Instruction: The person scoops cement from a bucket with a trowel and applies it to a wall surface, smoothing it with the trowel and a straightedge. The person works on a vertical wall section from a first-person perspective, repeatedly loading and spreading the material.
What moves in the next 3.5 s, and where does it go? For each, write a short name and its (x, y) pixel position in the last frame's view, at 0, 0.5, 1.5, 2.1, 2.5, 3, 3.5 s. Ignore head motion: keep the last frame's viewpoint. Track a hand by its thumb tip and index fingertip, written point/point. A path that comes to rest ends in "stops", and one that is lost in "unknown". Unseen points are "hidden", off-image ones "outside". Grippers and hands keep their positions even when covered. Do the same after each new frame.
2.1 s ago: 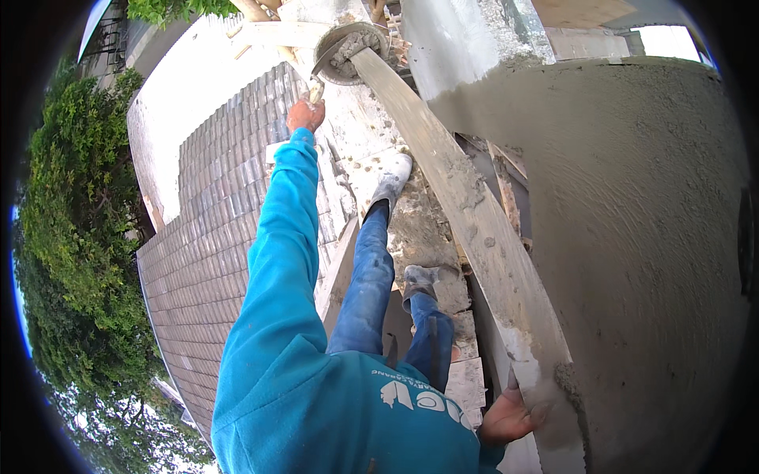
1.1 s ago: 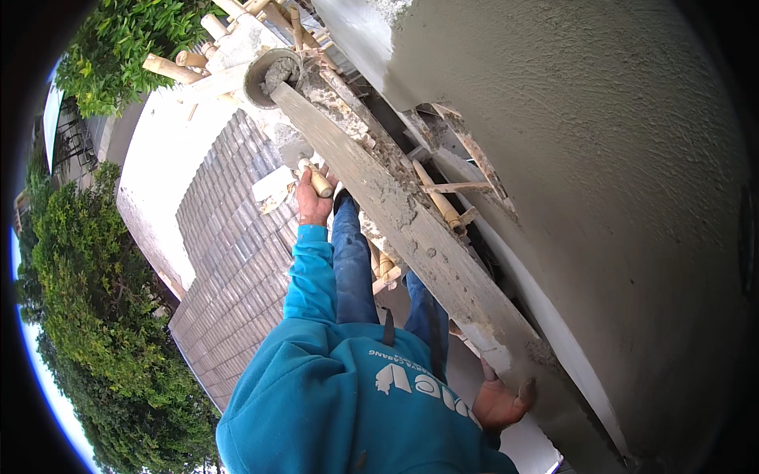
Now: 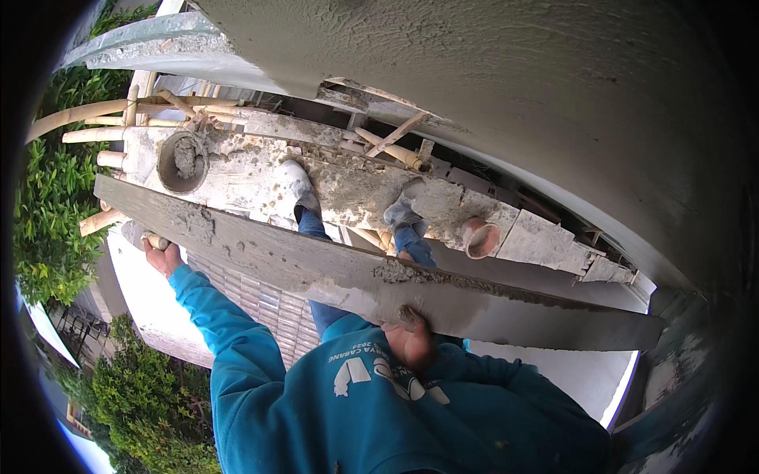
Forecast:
long metal straightedge: (350, 280) (418, 209) (406, 181) (439, 172) (512, 188) (616, 239) (728, 254)
wooden-handled trowel: (141, 236) (221, 231) (214, 163) (214, 163) (214, 163) hidden hidden
left hand: (145, 239)/(150, 229) (237, 233)/(239, 233) (271, 180)/(224, 193) (324, 121)/(286, 132) (366, 121)/(350, 126) (507, 151)/(568, 143) unknown
right hand: (404, 311)/(394, 284) (523, 254)/(505, 236) (526, 239)/(507, 221) (548, 241)/(537, 222) (602, 266)/(602, 245) (624, 260)/(644, 288) (686, 273)/(696, 300)

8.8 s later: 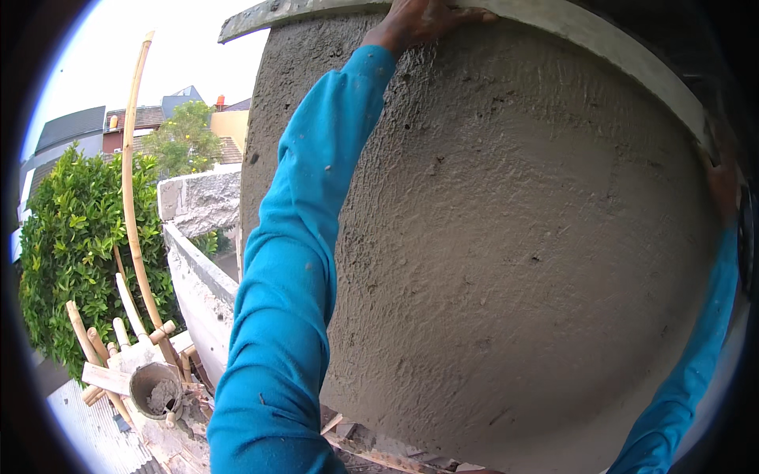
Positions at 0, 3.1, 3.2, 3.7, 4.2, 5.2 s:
long metal straightedge: (540, 14) (572, 44) (549, 92) (318, 1) (531, 243) (531, 264)
left hand: (493, 0)/outside (477, 30)/outside (465, 110)/(427, 35) outside (437, 253)/(401, 169) (420, 268)/(386, 185)
right hand: (703, 135)/(713, 112) (689, 139)/(710, 120) (684, 192)/(709, 166) (683, 79)/(699, 68) (634, 311)/(679, 271) (627, 330)/(672, 293)

